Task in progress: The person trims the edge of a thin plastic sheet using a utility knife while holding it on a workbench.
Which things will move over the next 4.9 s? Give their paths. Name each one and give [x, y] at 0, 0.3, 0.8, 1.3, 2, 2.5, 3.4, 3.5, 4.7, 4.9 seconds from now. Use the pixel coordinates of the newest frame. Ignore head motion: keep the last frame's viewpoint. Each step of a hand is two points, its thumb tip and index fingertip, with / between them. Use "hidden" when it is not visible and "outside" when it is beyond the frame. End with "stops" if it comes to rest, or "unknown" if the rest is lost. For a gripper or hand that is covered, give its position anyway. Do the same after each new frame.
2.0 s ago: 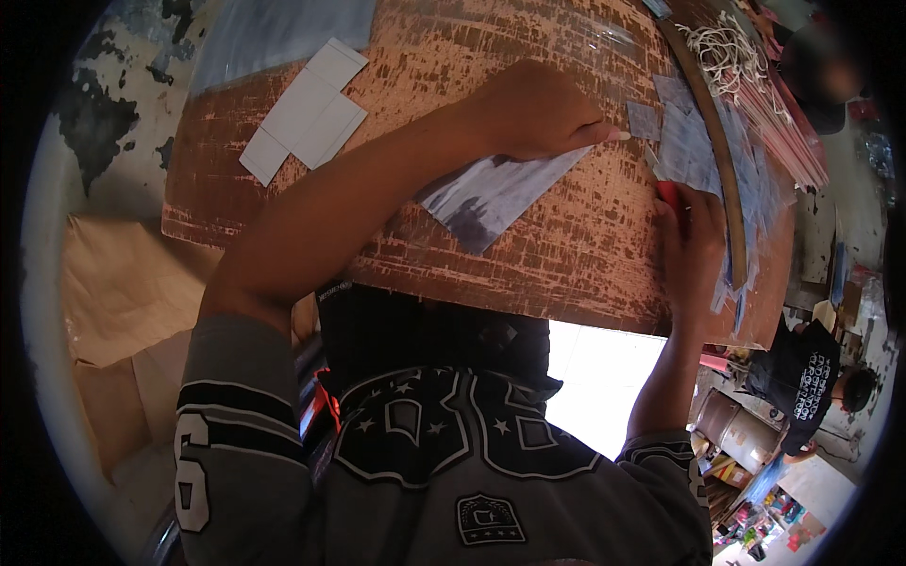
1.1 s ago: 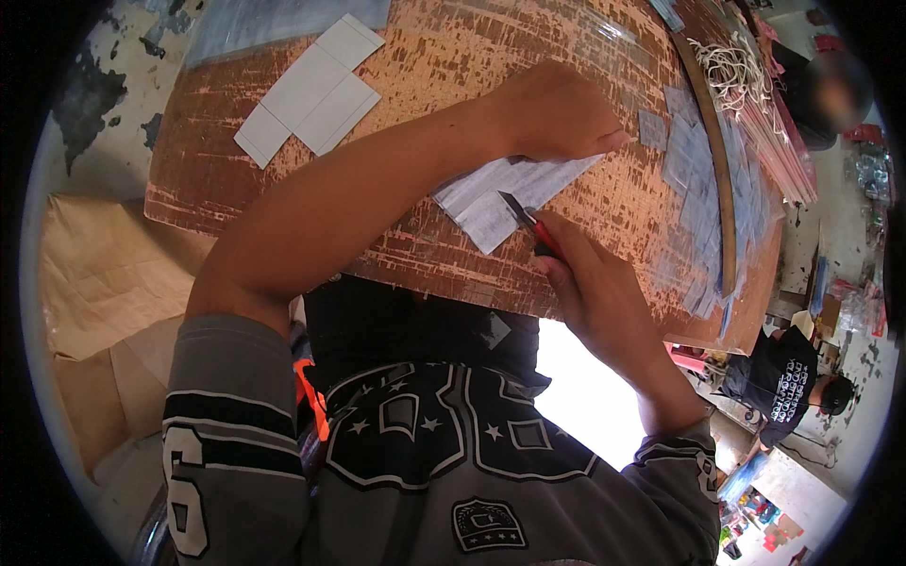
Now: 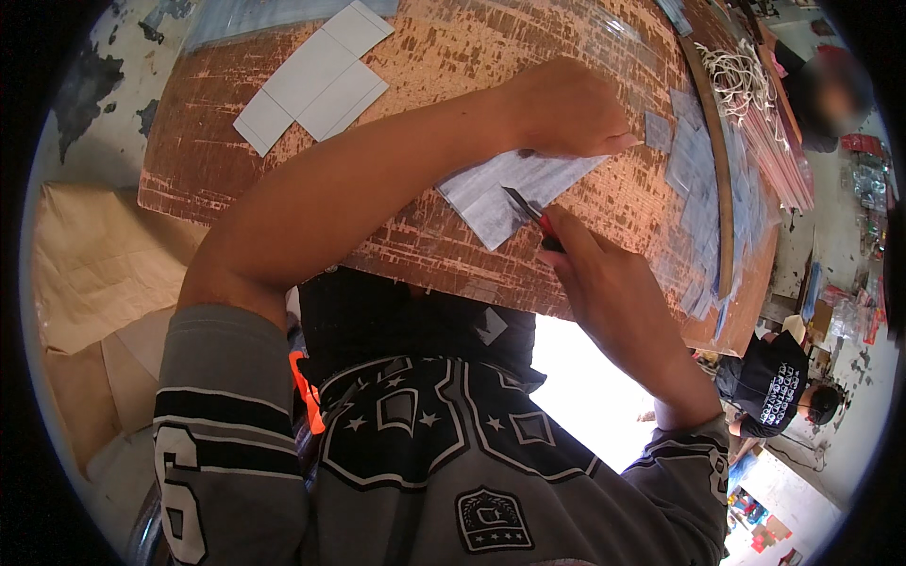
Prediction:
red utility knife: [551, 233] [553, 238] [561, 252] [566, 259] [569, 262] [590, 280] [543, 235] [542, 235] [544, 234] [547, 242]
right hand: [550, 255]/[551, 223] [553, 264]/[557, 227] [563, 279]/[565, 238] [565, 287]/[569, 249] [573, 290]/[573, 253] [594, 298]/[587, 252] [565, 273]/[540, 213] [565, 273]/[539, 213] [576, 278]/[541, 208] [577, 282]/[544, 212]

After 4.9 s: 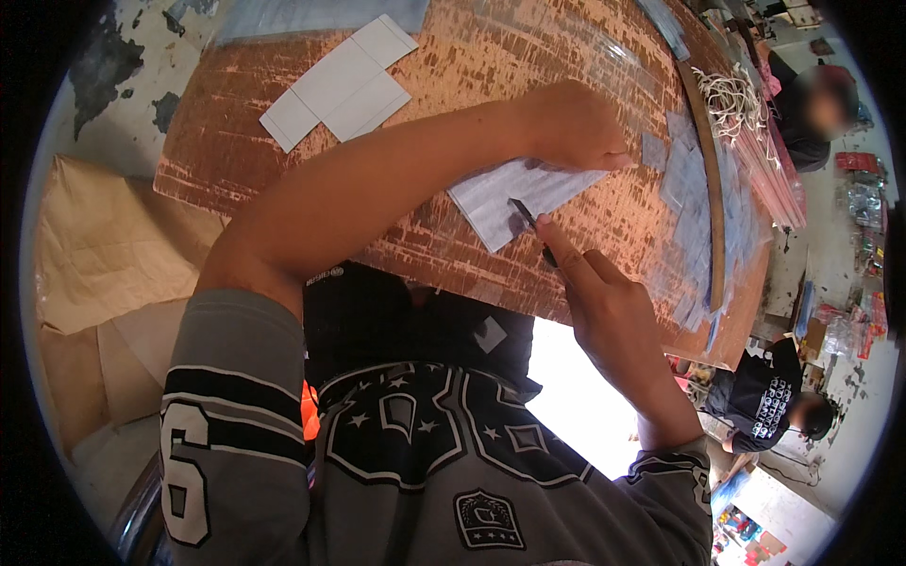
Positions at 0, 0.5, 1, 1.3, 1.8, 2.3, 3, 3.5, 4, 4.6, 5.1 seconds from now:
translucent plastic sheet stack: [514, 187] [511, 187] [510, 184] [511, 185] [513, 167] [584, 143] [569, 188] [563, 185] [557, 186] [538, 208] [559, 131]
red utility knife: [549, 250] [555, 266] [560, 278] [592, 289] [670, 215] [673, 232] stops
left hand: [625, 164]/[584, 151] [622, 164]/[581, 153] [623, 164]/[580, 153] [622, 163]/[580, 150] [626, 140]/[578, 130] outside/[545, 47] [522, 131]/[513, 139] [531, 172]/[517, 149] [535, 167]/[519, 158] [528, 152]/[519, 138] [520, 143]/[537, 112]
right hand: [577, 290]/[548, 222] [579, 299]/[555, 241] [583, 310]/[562, 257] [616, 309]/[602, 259] [667, 226]/[687, 210] [585, 241]/[601, 223] [612, 222]/[626, 197] [604, 218]/[630, 186] [607, 223]/[610, 225] [603, 241]/[583, 232] [600, 210]/[579, 186]

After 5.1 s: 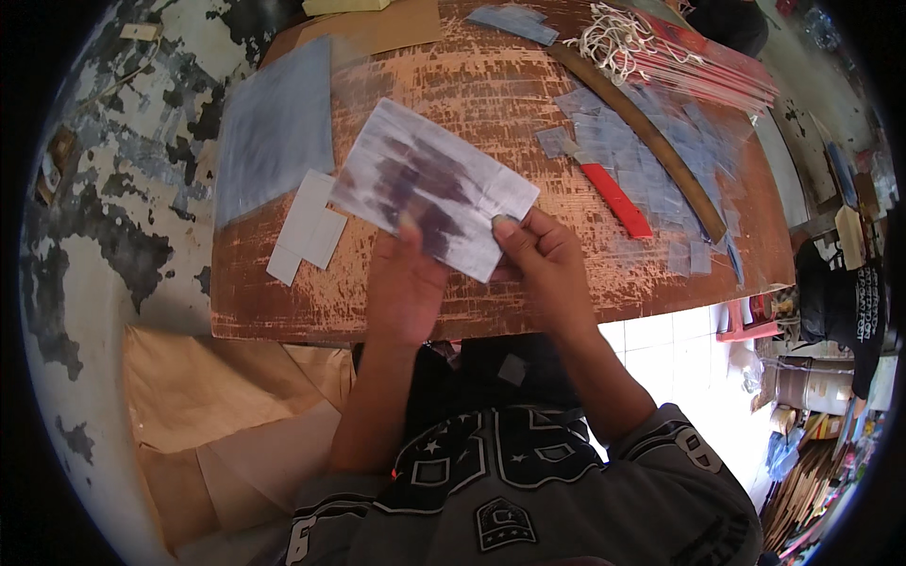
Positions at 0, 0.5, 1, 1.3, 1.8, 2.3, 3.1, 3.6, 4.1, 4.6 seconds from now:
translucent plastic sheet stack: [432, 188] [400, 200] [406, 194] [412, 194] [412, 194] [404, 197] [395, 214] [401, 218] [412, 216] [405, 220]
left hand: [397, 217]/[416, 184] [425, 216]/[418, 189] [441, 217]/[439, 202] [448, 223]/[448, 208] [447, 224]/[443, 204] [438, 226]/[437, 211] [423, 233]/[415, 211] [421, 228]/[421, 208] [437, 233]/[441, 221] [429, 235]/[430, 218]
right hand: [500, 224]/[485, 214] [494, 233]/[493, 258] [501, 233]/[497, 265] [507, 232]/[499, 265] [502, 232]/[495, 264] [492, 243]/[487, 273] [481, 257]/[477, 279] [478, 286]/[476, 239] [485, 278]/[490, 248] [484, 281]/[487, 253]

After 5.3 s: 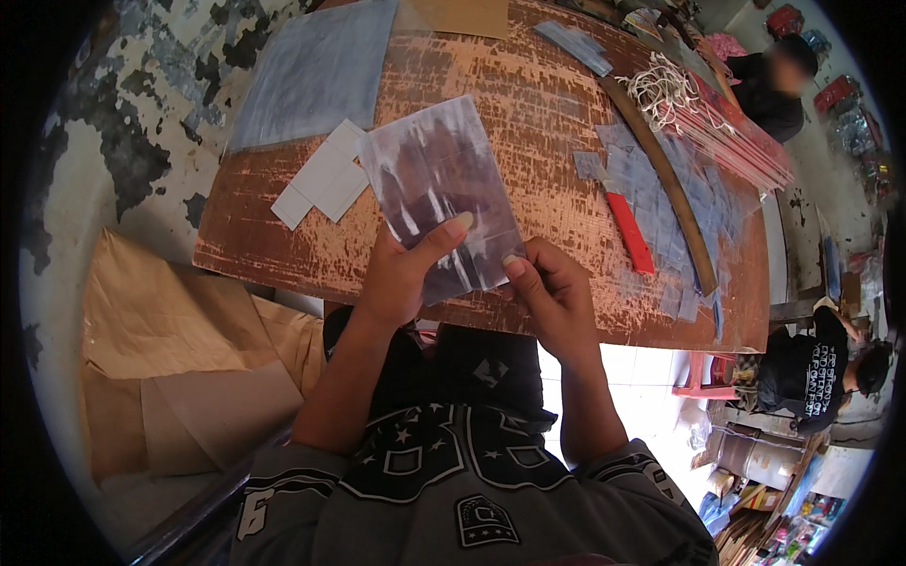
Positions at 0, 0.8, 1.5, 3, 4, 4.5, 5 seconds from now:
translucent plastic sheet stack: [444, 201] [464, 235] [486, 272] [501, 267] [498, 262] [479, 301] [473, 310]
left hand: [461, 222]/[457, 192] [479, 266]/[478, 225] [492, 304]/[497, 256] [473, 305]/[477, 281] [462, 309]/[469, 278] [453, 241]/[454, 208] [444, 246]/[447, 227]
right hand: [513, 260]/[509, 283] [526, 237]/[524, 206] [538, 232]/[539, 186] [556, 226]/[554, 191] [554, 217]/[550, 185] [525, 270]/[526, 225] [518, 278]/[512, 241]

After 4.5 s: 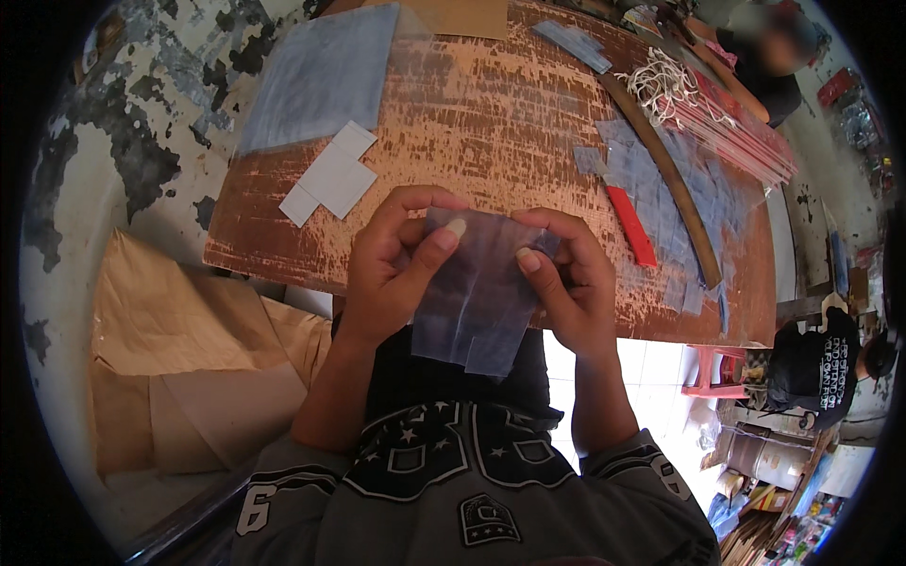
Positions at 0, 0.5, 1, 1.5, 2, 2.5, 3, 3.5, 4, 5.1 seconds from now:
translucent plastic sheet stack: [478, 290] [472, 299] [469, 293] [467, 275] [453, 206] [449, 209] [462, 245] [463, 242] [472, 225] [481, 233]
left hand: [451, 231]/[453, 200] [443, 237]/[446, 219] [452, 226]/[459, 216] [454, 207]/[464, 199] [419, 142]/[428, 147] [426, 153]/[433, 154] [472, 173]/[480, 180] [501, 190]/[491, 197] [516, 162]/[493, 159] [507, 155]/[492, 160]
right hand: [523, 259]/[524, 216] [517, 268]/[510, 232] [513, 259]/[509, 224] [507, 249]/[521, 202] [489, 262]/[480, 284] [490, 263]/[479, 293] [526, 230]/[519, 243] [534, 218]/[522, 226] [537, 204]/[528, 215] [620, 211]/[635, 199]

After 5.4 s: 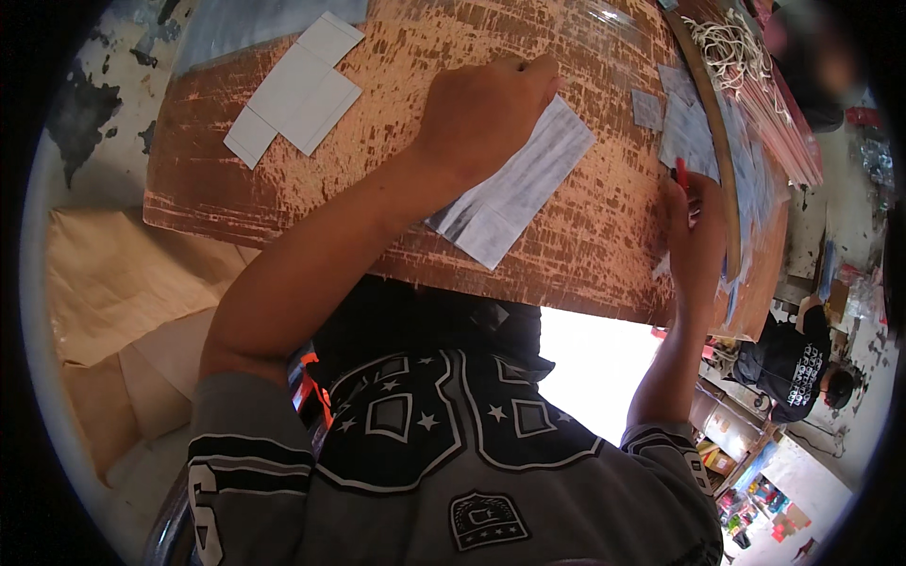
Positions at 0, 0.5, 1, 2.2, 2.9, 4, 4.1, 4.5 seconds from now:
red utility knife: [685, 190] [542, 251] [530, 236] [553, 244] [544, 243] [554, 256] [555, 256] [563, 262]
right hand: [673, 188]/[687, 177] [565, 284]/[528, 219] [567, 281]/[521, 228] [544, 263]/[563, 253] [532, 262]/[557, 250] [541, 278]/[569, 267] [540, 277]/[569, 266] [552, 286]/[575, 269]

